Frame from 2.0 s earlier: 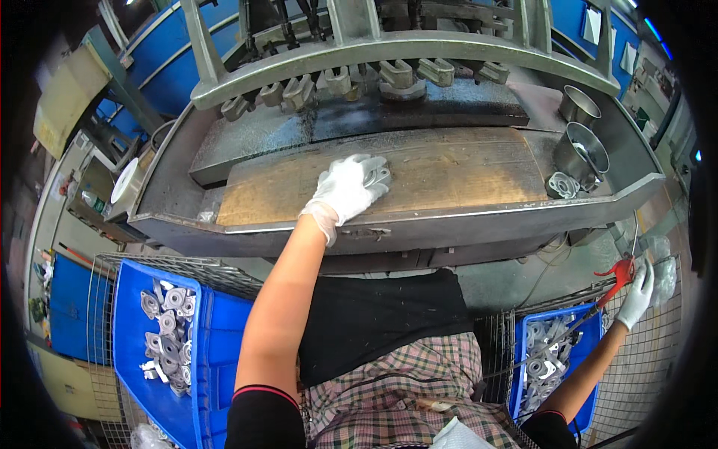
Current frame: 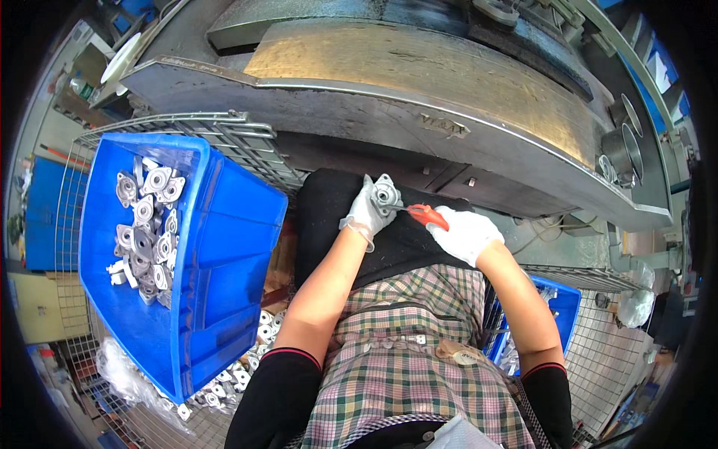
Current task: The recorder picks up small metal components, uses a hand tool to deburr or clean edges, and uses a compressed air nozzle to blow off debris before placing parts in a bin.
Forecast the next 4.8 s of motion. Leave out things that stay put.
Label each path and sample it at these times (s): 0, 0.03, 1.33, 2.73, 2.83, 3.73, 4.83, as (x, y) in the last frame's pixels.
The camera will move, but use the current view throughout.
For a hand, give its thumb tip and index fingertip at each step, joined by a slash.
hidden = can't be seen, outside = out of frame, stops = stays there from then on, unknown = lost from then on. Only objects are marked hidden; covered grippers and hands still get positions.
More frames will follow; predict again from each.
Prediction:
red air blow gun: (425, 214) (424, 215) (426, 215) (432, 192) (431, 192) (635, 247) (623, 268)
oval metal flange casting: (385, 195) (384, 196) (383, 196) (384, 198) (382, 198) (415, 193) (559, 315)
left hand: (364, 176)/(387, 179) (364, 176)/(386, 179) (366, 177)/(390, 180) (365, 178)/(387, 179) (363, 179)/(384, 180) (390, 164)/(429, 177) (479, 177)/(471, 145)
right hand: (432, 227)/(442, 222) (432, 227)/(442, 222) (432, 226)/(441, 221) (436, 202)/(446, 202) (435, 201)/(444, 201) (623, 247)/(630, 241) (553, 314)/(557, 315)

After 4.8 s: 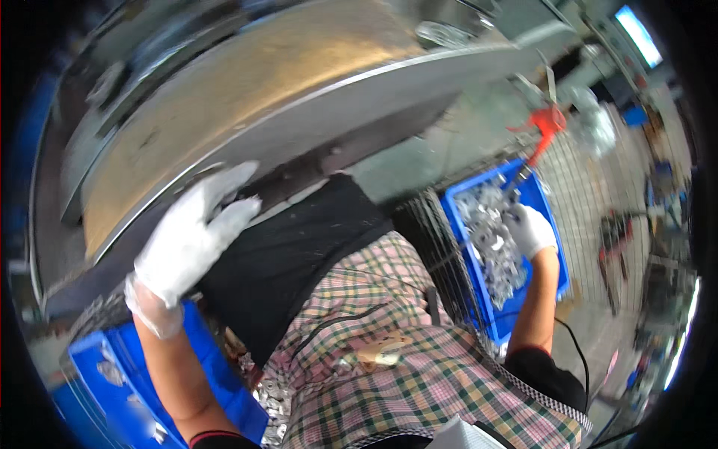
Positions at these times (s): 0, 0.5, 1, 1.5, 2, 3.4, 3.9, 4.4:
oval metal flange casting: (109, 85) (109, 85) (109, 85) (132, 50) (212, 89) (217, 108) stops
oval metal flange casting: hidden hidden hidden hidden hidden (95, 119) (127, 140) (121, 151)
left hand: (254, 210)/(243, 172) (108, 338)/(94, 299) (222, 409)/(225, 402) (239, 413)/(240, 400) (234, 441)/(233, 423) (87, 112)/(88, 103) (141, 159)/(135, 114) (116, 131)/(132, 156)
right hand: (504, 220)/(511, 215) (249, 159)/(239, 145) (123, 66)/(124, 53) (154, 27)/(153, 23) (261, 71)/(252, 65) (303, 56)/(295, 56) stops

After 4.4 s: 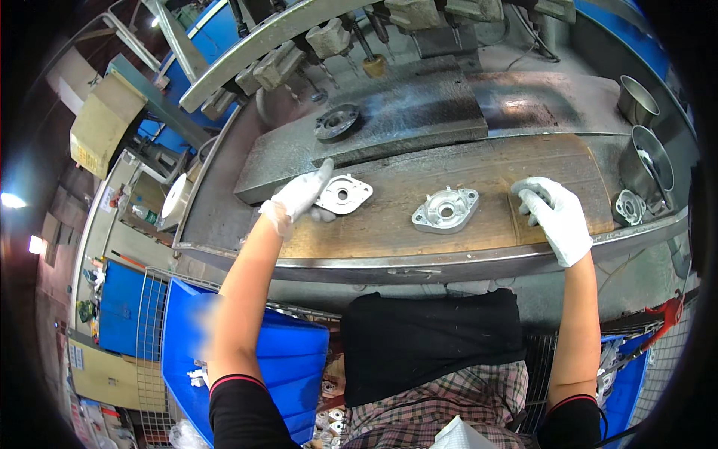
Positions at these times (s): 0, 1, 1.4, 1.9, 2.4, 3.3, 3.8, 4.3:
red air blow gun: (671, 312) (671, 312) (671, 312) (671, 312) (671, 312) (671, 312) (673, 299) (462, 331)
oval metal flange casting: (445, 210) (445, 210) (445, 210) (445, 210) (455, 195) (417, 318) (408, 311) (401, 303)
oval metal flange casting: (342, 194) (334, 121) (339, 115) (332, 120) stops
left hand: (339, 171)/(345, 196) (323, 138)/(312, 131) (328, 123)/(329, 119) (423, 215)/(414, 176) (463, 217)/(446, 174) (404, 298)/(416, 302) (394, 291)/(404, 299) (410, 311)/(405, 302)
right hand: (525, 196)/(518, 191) (527, 197)/(520, 189) (528, 198)/(521, 191) (517, 199)/(512, 192) (495, 208)/(491, 198) (661, 301)/(673, 291) (663, 315)/(668, 299) (469, 344)/(477, 344)

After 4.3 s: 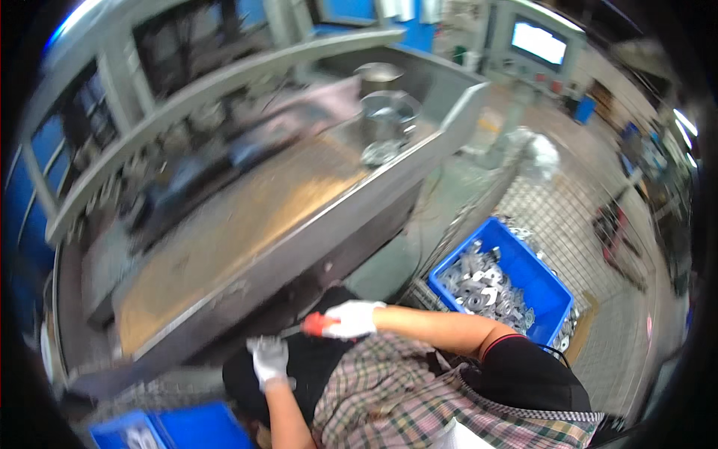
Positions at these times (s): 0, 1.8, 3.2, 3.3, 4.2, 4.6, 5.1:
red air blow gun: (316, 324) (286, 323) (285, 318) (290, 316) (284, 325) (288, 319) (305, 330)
oval metal flange casting: (267, 345) (271, 344) (273, 340) (280, 336) (275, 337) stops
left hand: (279, 346)/(270, 342) (274, 343)/(277, 328) (261, 343)/(264, 328) (290, 342)/(279, 334) (292, 339)/(278, 327) (301, 332)/(296, 321) (263, 341)/(268, 328)
right hand: (327, 328)/(338, 326) (296, 328)/(309, 325) (291, 327)/(305, 325) (295, 323)/(309, 323) (291, 331)/(300, 324) (296, 325)/(305, 319) (315, 335)/(324, 326)

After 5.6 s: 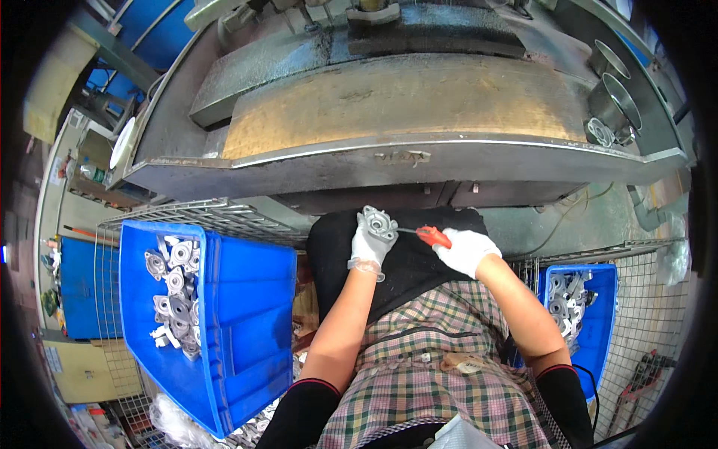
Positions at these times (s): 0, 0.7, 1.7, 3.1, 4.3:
red air blow gun: (432, 236) (661, 220) (653, 245) stops
oval metal flange casting: (378, 223) (384, 114) (370, 102) (386, 102) (390, 98)
small dark-handled brush: hidden hidden (628, 117) outside (465, 24)
left hand: (368, 218)/(372, 207) (408, 121)/(381, 79) (386, 114)/(375, 84) (396, 111)/(382, 83) (397, 110)/(384, 85)
right hand: (437, 247)/(447, 243) (650, 222)/(653, 219) (640, 118)/(638, 113) outside (459, 6)/(465, 7)

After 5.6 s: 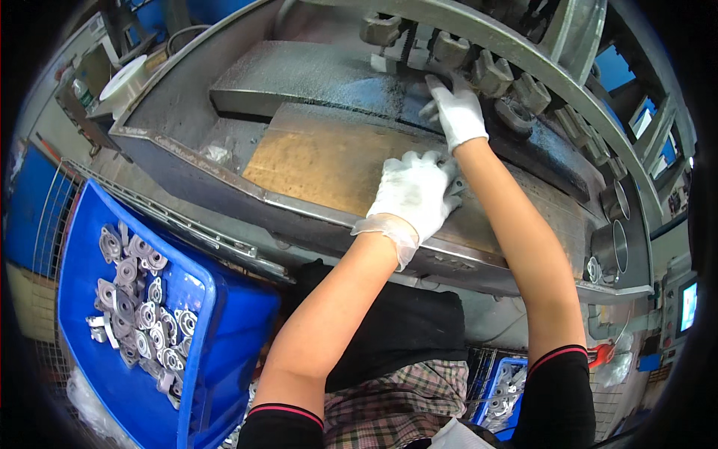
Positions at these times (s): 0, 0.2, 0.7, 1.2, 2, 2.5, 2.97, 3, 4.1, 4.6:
red air blow gun: (602, 354) (602, 354) (602, 354) (602, 354) (602, 354) (598, 349) (615, 341) (612, 341) (422, 335) (433, 332)
oval metal flange casting: (451, 182) (450, 186) (437, 184) (488, 162) (457, 188) (461, 186) (430, 299) (421, 301) (363, 287) (367, 288)
small dark-handled brush: (408, 70) (451, 92) (612, 242) (620, 264) (620, 264) (620, 264) (620, 264) (620, 264) hidden hidden
left hand: (450, 197)/(445, 168) (454, 198)/(449, 166) (447, 198)/(435, 160) (501, 184)/(496, 131) (462, 209)/(460, 174) (464, 203)/(466, 166) (406, 271)/(447, 280) (397, 275)/(437, 285) (354, 288)/(371, 277) (352, 274)/(373, 268)
right hand: (427, 77)/(435, 72) (470, 98)/(469, 97) (611, 270)/(618, 258) (618, 294)/(628, 282) (606, 352)/(608, 346) (583, 353)/(583, 349) (599, 344)/(592, 335) (597, 343)/(589, 333) (422, 338)/(431, 329) (431, 335)/(440, 327)

